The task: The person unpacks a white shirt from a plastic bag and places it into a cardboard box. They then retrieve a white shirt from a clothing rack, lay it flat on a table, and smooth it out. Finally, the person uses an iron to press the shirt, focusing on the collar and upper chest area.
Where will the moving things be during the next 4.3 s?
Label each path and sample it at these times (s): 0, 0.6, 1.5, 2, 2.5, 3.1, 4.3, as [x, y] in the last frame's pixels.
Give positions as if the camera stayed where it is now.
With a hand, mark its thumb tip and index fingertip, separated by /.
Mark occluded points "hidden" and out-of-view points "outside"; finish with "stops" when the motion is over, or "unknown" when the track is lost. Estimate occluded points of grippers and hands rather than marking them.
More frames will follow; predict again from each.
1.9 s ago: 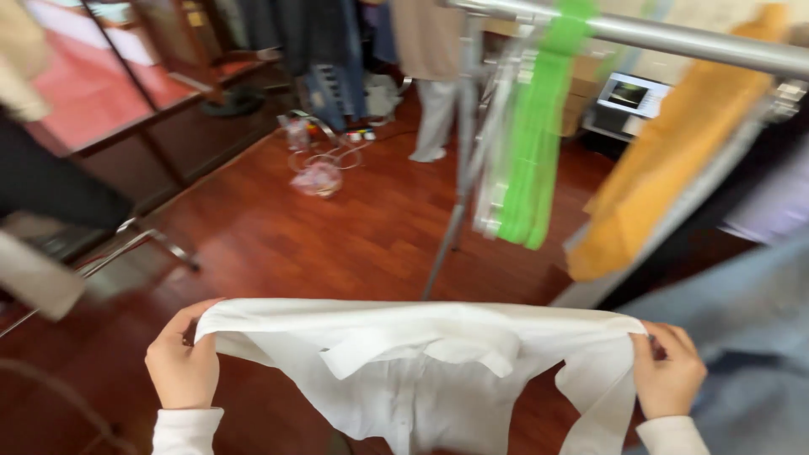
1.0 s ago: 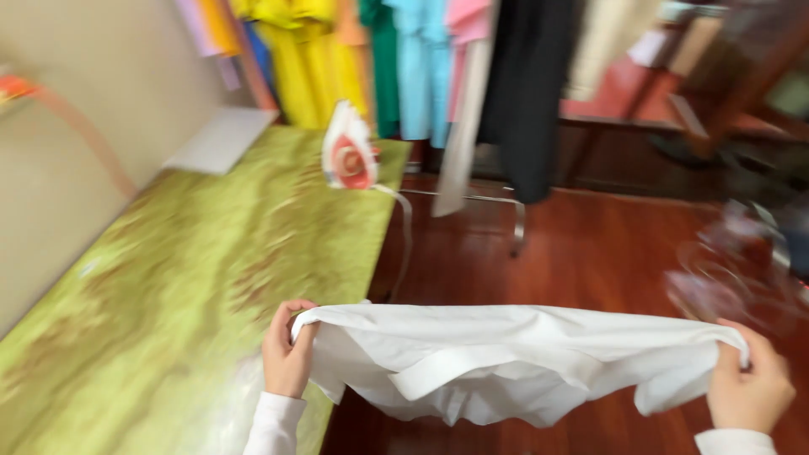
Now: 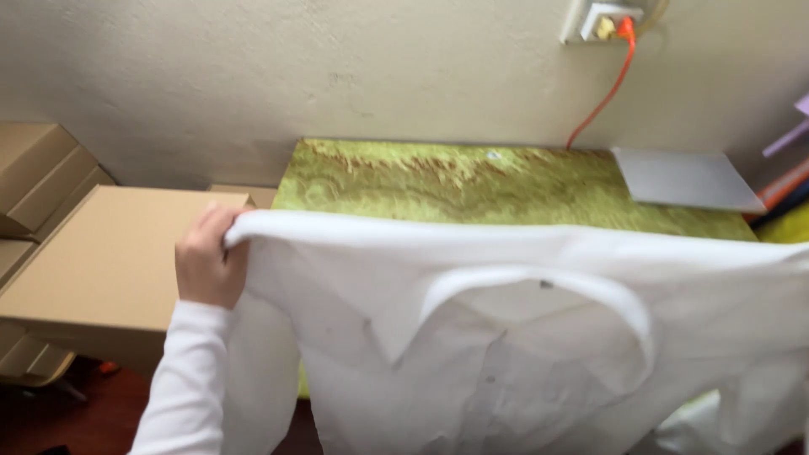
white button-up shirt: [493, 404] [466, 223] [460, 236] [461, 308] [459, 303] [462, 305] [461, 245]
left hand: [249, 219]/[254, 217] [331, 112]/[331, 110] [357, 201]/[348, 184] [286, 346]/[280, 325] [315, 398]/[305, 411] [301, 415]/[290, 418] [429, 174]/[422, 187]

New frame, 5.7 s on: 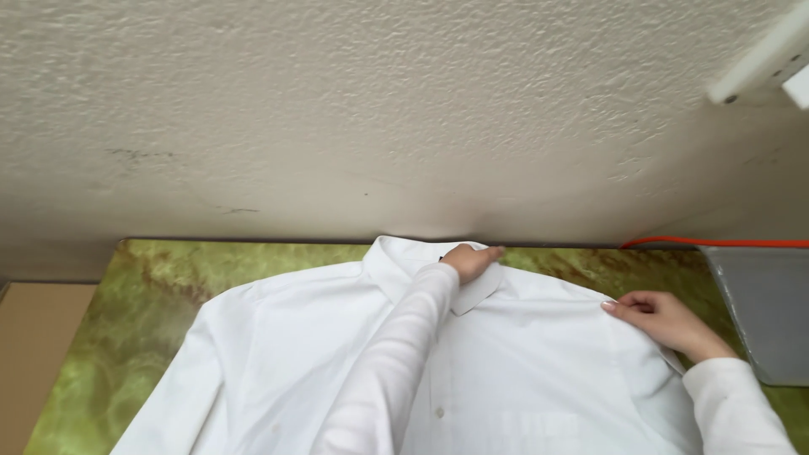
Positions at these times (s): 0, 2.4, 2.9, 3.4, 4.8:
white button-up shirt: [455, 404] outside outside outside outside
left hand: [501, 247]/[478, 262] outside [265, 453]/[293, 449] [241, 434]/[212, 446] [194, 440]/[211, 440]

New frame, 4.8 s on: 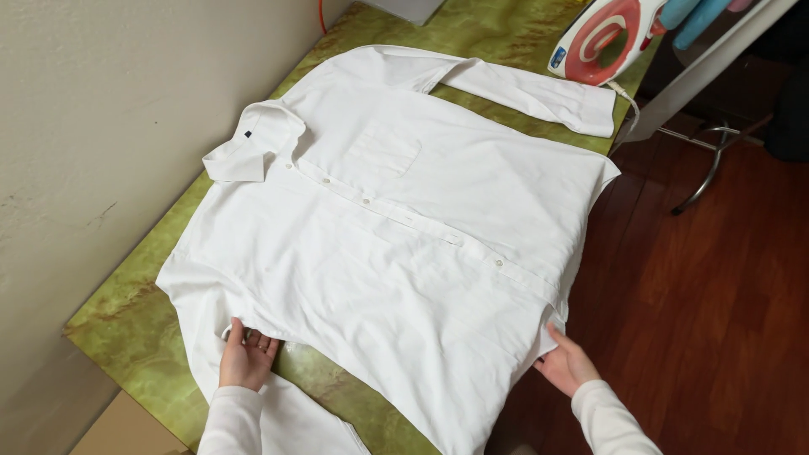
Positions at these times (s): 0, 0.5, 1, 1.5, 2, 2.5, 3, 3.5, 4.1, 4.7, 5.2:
left hand: [236, 317]/[248, 315] [240, 323]/[237, 350] [254, 342]/[264, 347] [248, 339]/[257, 344] [252, 352]/[257, 357] [247, 358]/[252, 354] [237, 374]/[225, 365] [452, 296]/[459, 285] [402, 275]/[395, 254] [301, 204]/[285, 191] [327, 219]/[307, 198]
right hand: [547, 323]/[534, 314] [599, 302]/[584, 303] [519, 426]/[515, 427] [508, 451]/[501, 425] outside/[525, 445] [541, 453]/[551, 451] [567, 314]/[560, 320] [567, 309]/[555, 308] [551, 311]/[556, 289] [564, 310]/[566, 311] [580, 306]/[575, 290]

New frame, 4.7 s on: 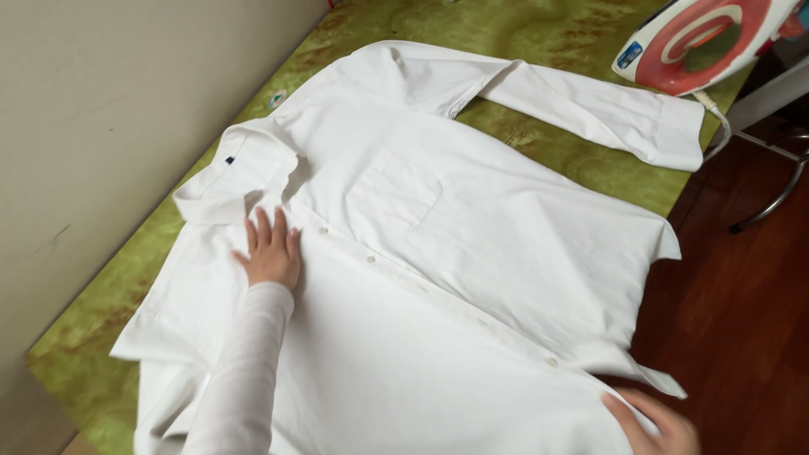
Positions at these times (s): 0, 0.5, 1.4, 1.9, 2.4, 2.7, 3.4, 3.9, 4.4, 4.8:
white button-up shirt: [398, 284] [401, 282] [389, 278] [389, 278] [403, 258] [401, 244] [420, 252] [416, 266] [416, 266] [428, 275]
left hand: [293, 229]/[277, 209] [322, 251]/[301, 223] [519, 431]/[524, 387] [486, 274]/[482, 281] [441, 118]/[424, 119] [431, 77]/[420, 93] [432, 70]/[426, 83] [509, 251]/[471, 221] [513, 323]/[475, 298] [572, 398]/[549, 369]
right hand: [605, 396]/[608, 398] [625, 387]/[618, 357] [661, 367]/[658, 356] [677, 253]/[647, 262] [651, 246]/[632, 259] [670, 253]/[666, 253] [678, 241]/[678, 249] [520, 222]/[512, 192] [582, 241]/[570, 223] [580, 378]/[585, 357]

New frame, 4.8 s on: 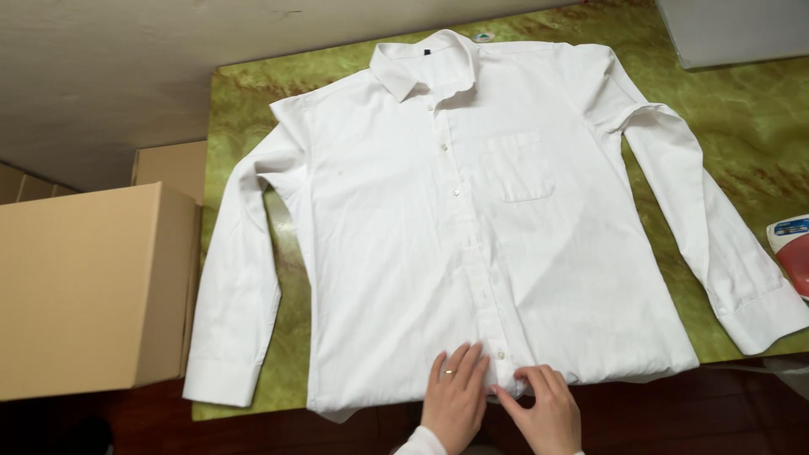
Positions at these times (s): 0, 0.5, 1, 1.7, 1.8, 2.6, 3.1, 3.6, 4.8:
white button-up shirt: [468, 227] [461, 230] [464, 235] [460, 259] [460, 259] [460, 259] [453, 217] [447, 224] [447, 224]
left hand: [482, 387]/[485, 355] [369, 370]/[363, 353] [313, 356]/[310, 363] [313, 226]/[293, 213] [339, 187]/[323, 167] [417, 89]/[409, 87] [462, 72]/[456, 74] [415, 85]/[406, 64] [368, 99]/[345, 81]
right hand: [498, 388]/[516, 380] [577, 343]/[589, 332] [644, 269]/[656, 283] [598, 136]/[600, 121] [567, 114]/[567, 94] [494, 67]/[491, 52] [478, 77]/[474, 56] [499, 107]/[501, 74] [492, 71]/[495, 56]

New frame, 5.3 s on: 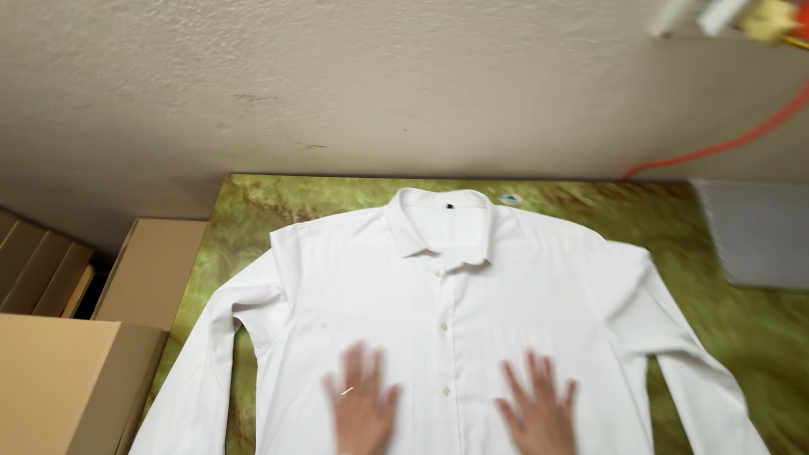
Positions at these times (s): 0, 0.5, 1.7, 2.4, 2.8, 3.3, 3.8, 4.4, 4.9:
red and white iron: hidden outside outside outside outside outside [584, 449] [542, 280] [548, 281]
left hand: [392, 384]/[374, 346] outside outside outside outside/[443, 435] outside/[421, 436] [481, 382]/[490, 347] [502, 295]/[499, 264] [501, 292]/[500, 258]
right hand: [503, 399]/[509, 360] outside outside outside outside outside [588, 430]/[596, 444] [552, 262]/[552, 272] [555, 272]/[556, 281]

